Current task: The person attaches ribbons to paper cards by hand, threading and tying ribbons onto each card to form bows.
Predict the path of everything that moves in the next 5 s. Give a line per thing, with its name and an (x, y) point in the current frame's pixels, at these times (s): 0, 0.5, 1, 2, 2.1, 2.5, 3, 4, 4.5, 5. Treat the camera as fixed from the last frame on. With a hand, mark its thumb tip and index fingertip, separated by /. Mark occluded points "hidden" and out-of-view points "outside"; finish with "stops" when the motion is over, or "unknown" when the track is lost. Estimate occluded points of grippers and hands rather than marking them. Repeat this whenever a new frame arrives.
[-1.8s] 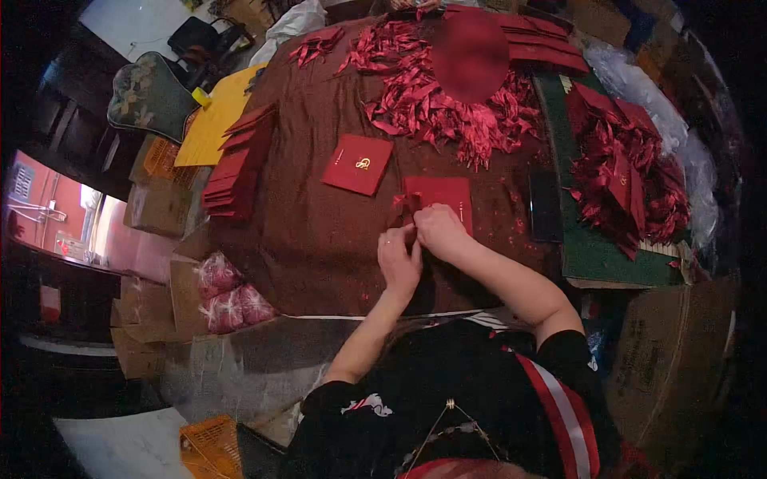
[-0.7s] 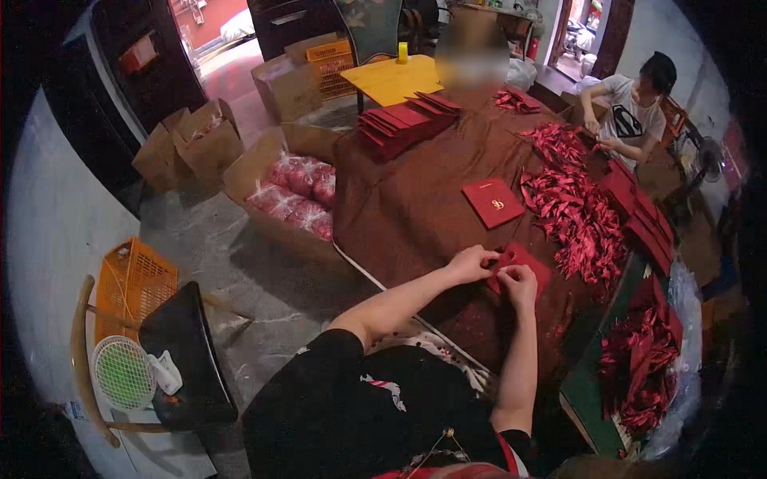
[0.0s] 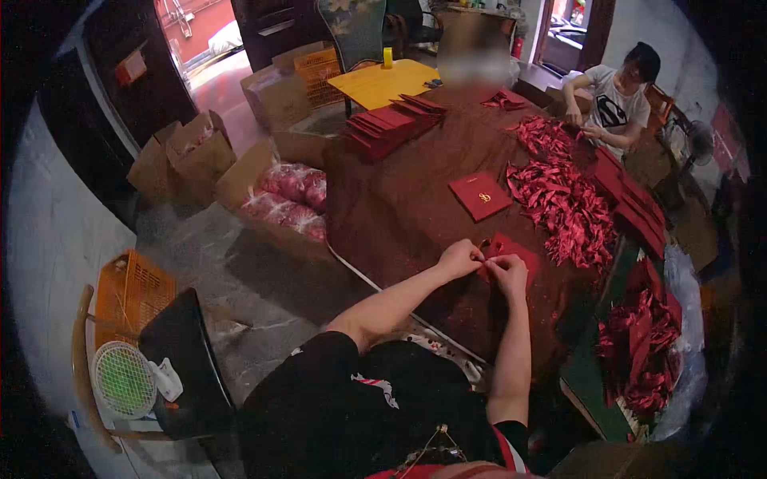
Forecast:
red paper card with gold emblem: (512, 260) (511, 262) (512, 263) (512, 266) (513, 263) (513, 265) (511, 263) (507, 268) (516, 260) (500, 280)
red satin ribbon: (488, 255) (488, 255) (489, 257) (469, 250) (477, 247) (473, 242) (473, 242) (473, 242) (505, 272) (534, 302)
red satin ribbon: hidden hidden hidden hidden hidden hidden hidden hidden (573, 281) (501, 285)
left hand: (481, 264)/(479, 260) (480, 265)/(478, 259) (482, 262)/(481, 259) (440, 240)/(446, 231) (457, 251)/(468, 235) (478, 288)/(495, 270) (475, 289)/(493, 269) (475, 283)/(489, 273) (492, 246)/(502, 234) (501, 247)/(501, 230)
right hand: (489, 264)/(494, 261) (488, 264)/(495, 262) (488, 268)/(494, 263) (488, 270)/(499, 261) (498, 263)/(505, 255) (524, 341)/(527, 338) (562, 355)/(573, 345) (529, 227)/(531, 224) (595, 279)/(602, 275) (504, 265)/(505, 265)

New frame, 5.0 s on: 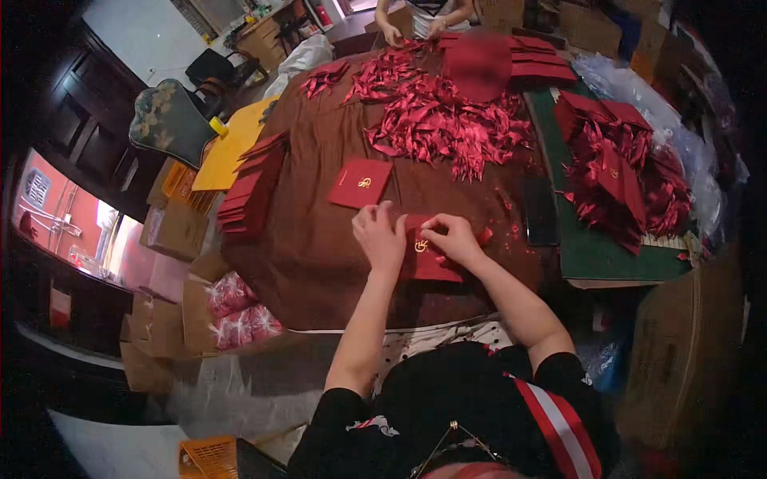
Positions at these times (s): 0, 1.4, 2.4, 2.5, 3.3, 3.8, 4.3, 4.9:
red paper card with gold emblem: (431, 249) (439, 253) (453, 241) (450, 241) (443, 232) (439, 228) stops
red satin ribbon: (482, 238) (491, 253) (503, 234) (504, 235) hidden hidden hidden hidden
red satin ribbon: (436, 253) (413, 250) (426, 233) (426, 233) (436, 227) (433, 215) (421, 216) (415, 218)
left hand: (407, 220)/(394, 206) (420, 257)/(404, 236) (420, 241)/(417, 233) (414, 235)/(414, 229) (425, 256)/(419, 238) (419, 250)/(401, 238) (416, 250)/(402, 237) (419, 254)/(410, 240)
right hand: (423, 235)/(426, 232) (420, 245)/(421, 238) (432, 239)/(435, 221) (435, 244)/(436, 220) (488, 218)/(480, 208) (486, 240)/(476, 237) (425, 242)/(426, 235) (422, 248)/(425, 240)

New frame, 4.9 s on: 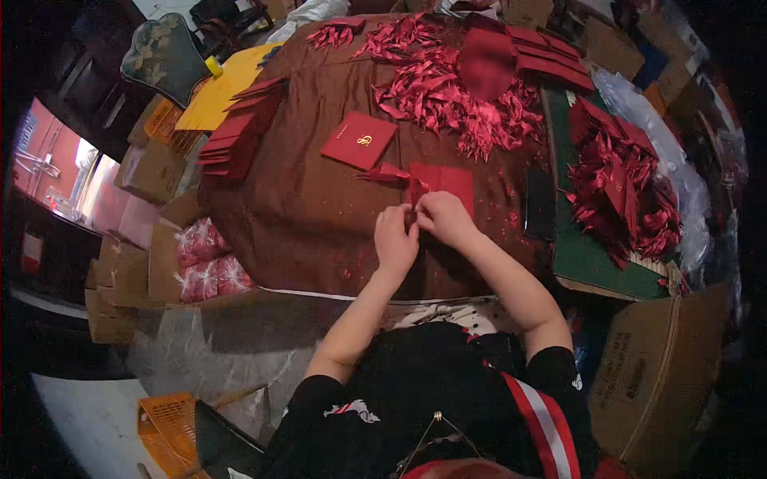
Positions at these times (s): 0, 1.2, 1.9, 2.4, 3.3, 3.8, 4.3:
red paper card with gold emblem: (441, 194) (436, 206) (589, 195) (621, 194) hidden hidden hidden
red paper card with gold emblem: (358, 140) (358, 140) (358, 140) (358, 140) (358, 140) (358, 140) (367, 154)
red satin ribbon: (416, 186) (397, 215) (543, 198) (595, 197) hidden hidden hidden
left hand: (414, 223)/(407, 207) (357, 219)/(355, 216) (351, 221)/(347, 216) (350, 220)/(348, 217) (350, 221)/(347, 214) (353, 206)/(349, 198) (378, 187)/(368, 171)
right hand: (418, 218)/(422, 210) (422, 224)/(436, 195) (590, 238)/(584, 215) (626, 220)/(632, 200) (434, 142)/(428, 132) (411, 133)/(405, 129) (469, 191)/(467, 182)

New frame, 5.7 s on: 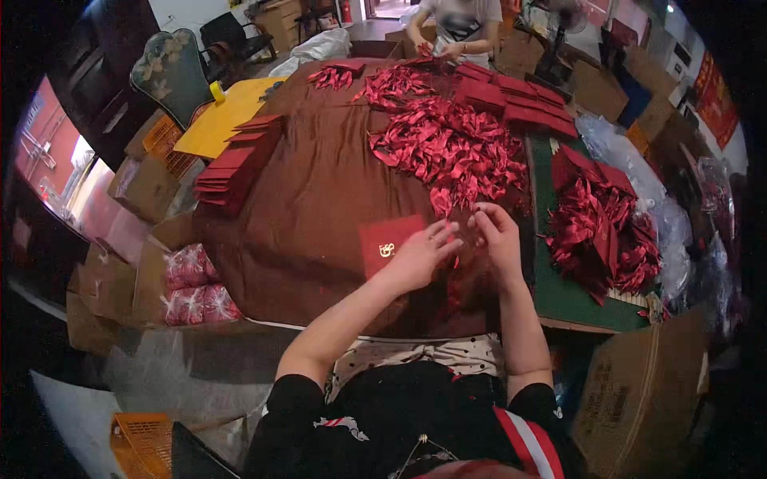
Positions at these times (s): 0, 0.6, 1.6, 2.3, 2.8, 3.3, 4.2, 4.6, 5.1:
red paper card with gold emblem: (393, 245) (393, 245) (407, 258) (414, 257) (420, 264) (421, 269) (427, 274) (429, 276) (415, 267)
red satin ribbon: (457, 269) (531, 336) (408, 254) (394, 250) (397, 255) (399, 256) (404, 255) (406, 256) (402, 240)
left hand: (433, 264)/(453, 245) (431, 130)/(430, 125) (391, 260)/(379, 240) (394, 267)/(384, 242) (397, 270)/(390, 245) (399, 275)/(393, 249) (404, 282)/(398, 250) (396, 269)/(399, 253) (372, 229)/(375, 227)
right hand: (480, 214)/(475, 208) (542, 304)/(539, 299) (413, 247)/(416, 240) (401, 249)/(404, 244) (402, 255)/(405, 249) (405, 255)/(410, 250) (405, 260)/(410, 255) (412, 259)/(413, 251) (412, 253)/(416, 230)

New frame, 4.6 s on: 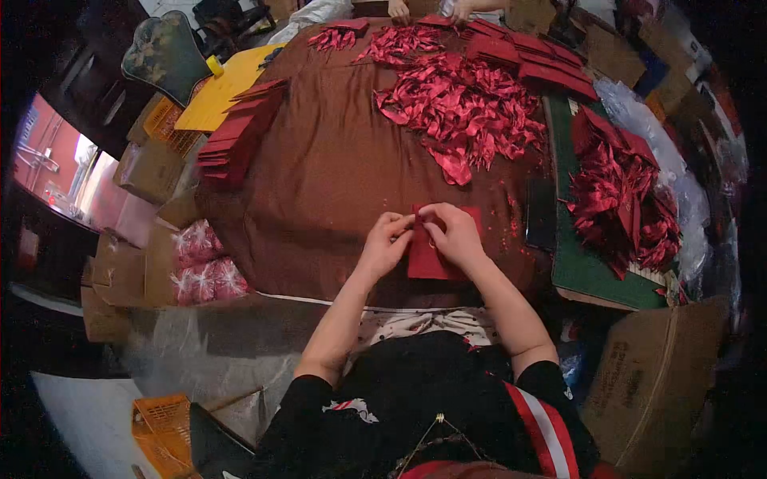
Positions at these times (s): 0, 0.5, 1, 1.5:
red paper card with gold emblem: (445, 242) (430, 232) (435, 218) (431, 219)
red satin ribbon: (419, 220) (414, 203) (428, 200) (426, 199)
left hand: (409, 234)/(412, 217) (383, 192)/(385, 189) (414, 231)/(397, 208) (414, 231)/(390, 216)
right hand: (427, 224)/(427, 215) (426, 217)/(430, 193) (475, 211)/(466, 197) (465, 251)/(462, 242)

